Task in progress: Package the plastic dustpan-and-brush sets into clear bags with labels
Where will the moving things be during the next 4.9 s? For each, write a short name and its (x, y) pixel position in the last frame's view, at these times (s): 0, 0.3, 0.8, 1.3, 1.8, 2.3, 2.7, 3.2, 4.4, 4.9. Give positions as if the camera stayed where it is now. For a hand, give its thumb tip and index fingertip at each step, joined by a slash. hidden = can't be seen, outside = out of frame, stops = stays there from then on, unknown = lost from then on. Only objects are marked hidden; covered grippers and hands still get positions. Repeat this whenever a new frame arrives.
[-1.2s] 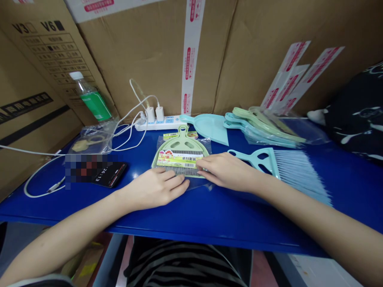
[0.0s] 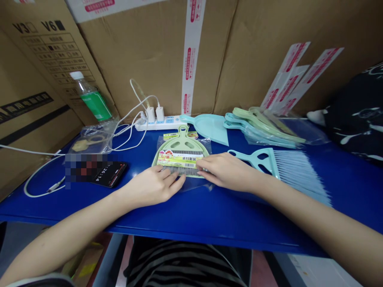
left hand: (174, 181)/(182, 177) (173, 181)/(181, 178) (171, 179)/(179, 176) (171, 179)/(179, 176) (168, 176)/(177, 175) (170, 177)/(176, 175) (170, 177)/(177, 175) (170, 178)/(178, 176) (174, 183)/(182, 181) (169, 171)/(169, 174)
right hand: (199, 172)/(202, 175) (199, 171)/(201, 174) (200, 172)/(202, 175) (199, 172)/(202, 174) (199, 171)/(202, 174) (199, 171)/(202, 174) (199, 171)/(202, 174) (199, 171)/(202, 174) (199, 171)/(202, 174) (204, 173)/(208, 182)

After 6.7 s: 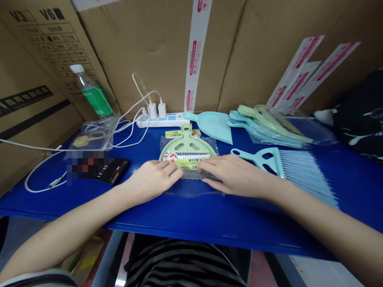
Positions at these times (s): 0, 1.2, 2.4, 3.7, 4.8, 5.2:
left hand: (174, 174)/(174, 177) (165, 163)/(166, 166) (172, 165)/(183, 167) (161, 160)/(166, 165) (168, 166)/(170, 166) (178, 178)/(184, 175)
right hand: (204, 179)/(201, 177) (211, 168)/(212, 176) (220, 164)/(207, 159) (226, 161)/(215, 170) (211, 160)/(209, 164) (204, 174)/(194, 174)

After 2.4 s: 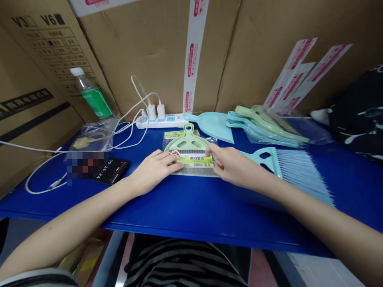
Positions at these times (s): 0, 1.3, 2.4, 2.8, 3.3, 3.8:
left hand: (171, 165)/(182, 167) (160, 160)/(165, 165) (167, 166)/(169, 167) (177, 178)/(183, 175) (175, 169)/(173, 170) (165, 162)/(161, 167)
right hand: (218, 164)/(205, 159) (223, 160)/(214, 169) (209, 160)/(207, 164) (202, 174)/(192, 174) (216, 165)/(210, 172) (224, 163)/(222, 172)

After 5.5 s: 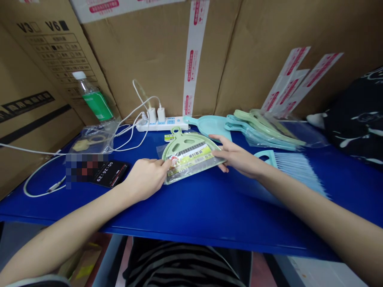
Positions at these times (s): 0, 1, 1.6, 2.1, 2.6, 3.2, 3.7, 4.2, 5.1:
green dustpan-and-brush set in clear labeled bag: (189, 154) hidden hidden (273, 119) (273, 117) (267, 121) stops
light blue dustpan: (213, 126) (213, 126) (213, 126) (213, 126) (213, 126) (213, 126) (214, 126) (210, 130) (187, 166)
light blue hand brush: (281, 169) (281, 169) (281, 169) (281, 169) (281, 169) (281, 169) (281, 169) (289, 177) (268, 179)
left hand: (161, 170)/(166, 168) (168, 178)/(184, 173) (169, 178)/(183, 173) (170, 178)/(182, 174) (169, 179)/(181, 174) (177, 174)/(186, 172) (220, 142)/(221, 141) (222, 148)/(218, 150) (176, 200)/(185, 187)

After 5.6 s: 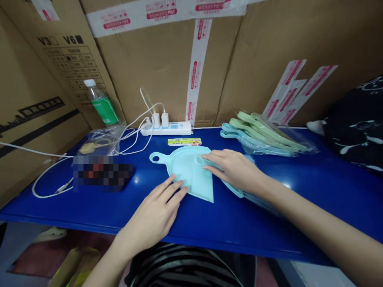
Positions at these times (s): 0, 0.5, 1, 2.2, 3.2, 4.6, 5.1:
light blue dustpan: (191, 169) (194, 173) (197, 176) (208, 193) (204, 189) (204, 177) (204, 177)
light blue hand brush: (241, 179) (215, 179) (199, 179) (207, 194) (202, 189) (201, 176) (201, 176)
yellow paper label: (184, 142) (184, 142) (184, 142) (184, 142) (184, 142) (188, 128) (200, 129)
left hand: (176, 204)/(190, 190) (177, 203)/(187, 184) (172, 208)/(189, 191) (159, 186)/(166, 181) (169, 193)/(180, 183) (215, 212)/(232, 193) (243, 220)/(273, 208)
right hand: (204, 166)/(201, 163) (182, 165)/(182, 161) (173, 167)/(167, 162) (193, 204)/(175, 183) (190, 185)/(178, 170) (187, 135)/(191, 118) (201, 135)/(206, 122)

